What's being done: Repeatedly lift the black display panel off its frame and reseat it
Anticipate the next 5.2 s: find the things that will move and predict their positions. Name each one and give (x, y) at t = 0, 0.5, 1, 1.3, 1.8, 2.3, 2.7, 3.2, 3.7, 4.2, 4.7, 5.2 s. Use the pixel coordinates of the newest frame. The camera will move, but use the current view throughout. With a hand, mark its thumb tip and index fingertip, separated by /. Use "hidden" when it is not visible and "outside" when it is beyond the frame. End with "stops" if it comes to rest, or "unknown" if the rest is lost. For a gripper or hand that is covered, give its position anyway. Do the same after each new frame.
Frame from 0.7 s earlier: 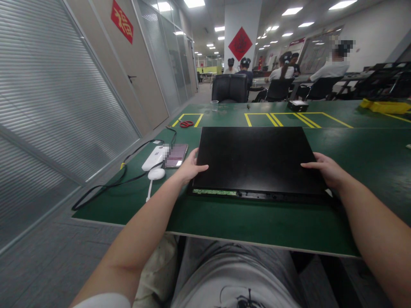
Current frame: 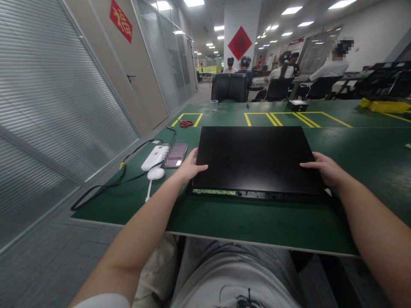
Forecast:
left hand: (209, 167)/(202, 148) (210, 168)/(202, 148) (209, 168)/(203, 148) (210, 168)/(203, 148) (210, 168)/(203, 149) (209, 168)/(200, 149) (209, 168)/(203, 150) (210, 168)/(208, 151) (208, 169)/(202, 156) (209, 171)/(204, 161) stops

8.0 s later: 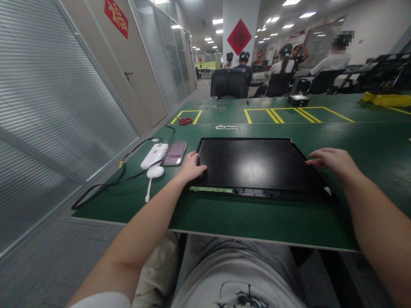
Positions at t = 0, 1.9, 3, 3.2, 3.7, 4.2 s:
black display panel: (252, 163) (254, 160) (254, 159) (254, 159) (253, 155) (262, 142)
left hand: (205, 167)/(201, 155) (200, 159)/(199, 154) (208, 155)/(206, 151) (209, 156)/(207, 151) (207, 154)/(206, 148) (197, 148)/(198, 140)
right hand: (310, 156)/(309, 156) (311, 163)/(309, 161) (310, 163)/(308, 160) (310, 163)/(308, 160) (309, 158)/(310, 154) (344, 134)/(317, 135)

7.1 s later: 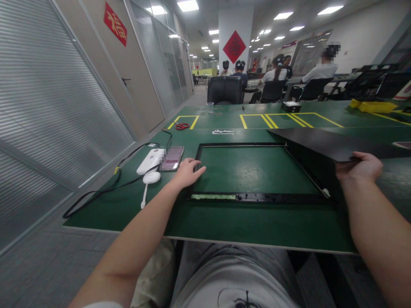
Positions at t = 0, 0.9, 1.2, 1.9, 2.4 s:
black display panel: (334, 144) (257, 153) (248, 156) (248, 163) (247, 165)
left hand: (204, 168)/(201, 164) (197, 160)/(197, 154) (195, 158)/(195, 149) (200, 169)/(196, 158) (204, 172)/(199, 162)
right hand: (351, 154)/(359, 152) (311, 155)/(306, 151) (309, 158)/(301, 156) (306, 159)/(307, 155) (308, 159)/(309, 154)

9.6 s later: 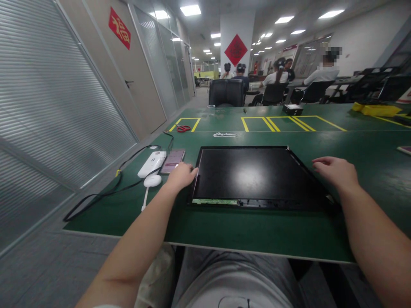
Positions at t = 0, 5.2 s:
left hand: (197, 169)/(194, 174) (208, 169)/(206, 170)

